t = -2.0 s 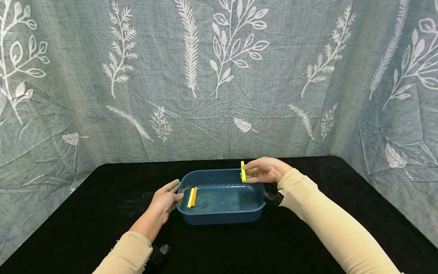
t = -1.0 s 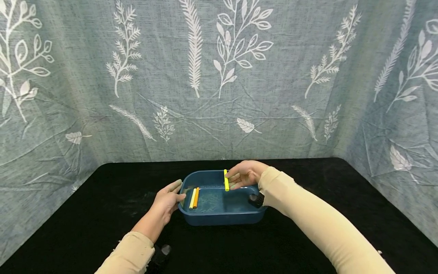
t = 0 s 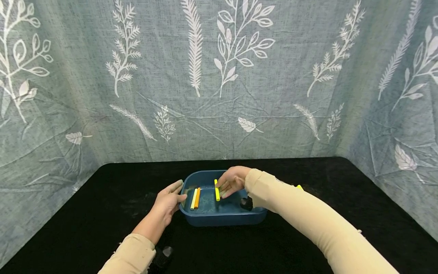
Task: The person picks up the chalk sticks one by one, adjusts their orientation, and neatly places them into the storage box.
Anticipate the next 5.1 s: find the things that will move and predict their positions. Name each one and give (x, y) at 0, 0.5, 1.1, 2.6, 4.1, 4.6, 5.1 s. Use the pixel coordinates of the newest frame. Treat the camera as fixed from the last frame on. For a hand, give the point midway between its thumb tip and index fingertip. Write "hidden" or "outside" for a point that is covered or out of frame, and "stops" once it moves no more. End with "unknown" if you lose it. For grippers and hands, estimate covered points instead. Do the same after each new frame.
yellow chalk stick: (217, 190) (210, 196) (200, 203) (201, 198) stops
right hand: (207, 185) (203, 190) (194, 195) (206, 180) (251, 169) (262, 171) (272, 171)

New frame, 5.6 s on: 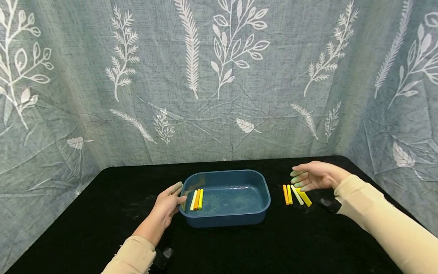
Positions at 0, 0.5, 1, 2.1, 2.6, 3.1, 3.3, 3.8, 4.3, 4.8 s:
yellow chalk stick: (305, 196) (305, 196) (305, 196) (305, 195) (309, 192) (319, 195) (319, 195) (317, 196) (317, 192) (317, 180)
right hand: (281, 170) (290, 177) (289, 182) (288, 183) (297, 180) (316, 188) (311, 180) (304, 190) (305, 191) (302, 179)

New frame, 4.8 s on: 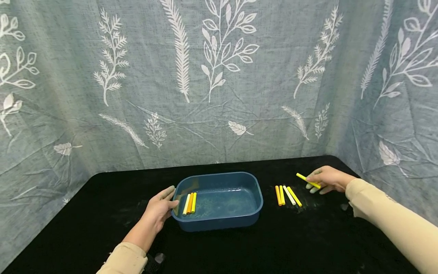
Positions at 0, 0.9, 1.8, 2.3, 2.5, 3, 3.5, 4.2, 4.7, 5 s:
yellow chalk stick: (309, 180) (293, 181) (276, 177) (264, 176) (258, 174) (243, 173) (225, 175) (207, 192) (202, 199) (200, 200)
right hand: (294, 180) (280, 180) (265, 174) (253, 172) (248, 171) (233, 169) (217, 173) (199, 190) (193, 197) (192, 196)

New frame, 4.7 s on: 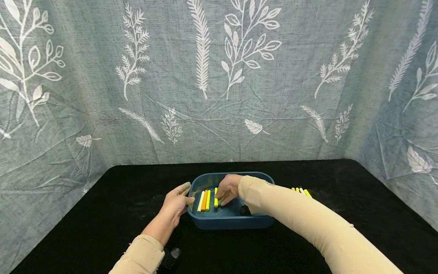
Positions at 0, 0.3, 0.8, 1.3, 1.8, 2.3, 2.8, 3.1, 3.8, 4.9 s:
yellow chalk stick: (309, 196) (309, 196) (309, 196) (309, 196) (309, 196) (309, 196) (309, 196) (309, 196) (309, 196) (317, 201)
right hand: (207, 194) (206, 193) (206, 192) (216, 180) (237, 171) (259, 171) (279, 174) (289, 175) (297, 182) (296, 190)

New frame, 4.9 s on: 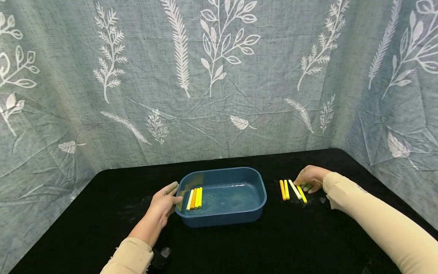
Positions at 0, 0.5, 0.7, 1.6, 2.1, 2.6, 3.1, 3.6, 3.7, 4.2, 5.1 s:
yellow chalk stick: (302, 193) (306, 188) (306, 187) (305, 187) (305, 187) (301, 174) (297, 174) (278, 169) (273, 168) (253, 166) (225, 171)
right hand: (284, 183) (295, 180) (298, 180) (290, 184) (292, 187) (287, 170) (283, 169) (266, 165) (262, 165) (243, 163) (217, 168)

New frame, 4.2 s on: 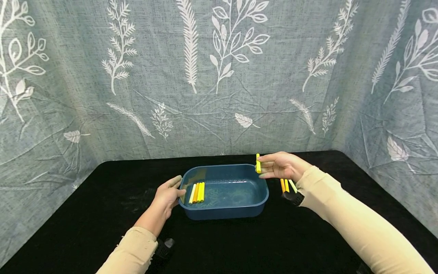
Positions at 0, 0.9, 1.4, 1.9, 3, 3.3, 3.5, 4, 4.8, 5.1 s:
yellow chalk stick: (259, 163) (229, 167) (217, 180) (211, 188) (206, 192) stops
right hand: (247, 160) (221, 165) (208, 176) (203, 183) (202, 182) (210, 172) (220, 166) (244, 161) (275, 167) (283, 170)

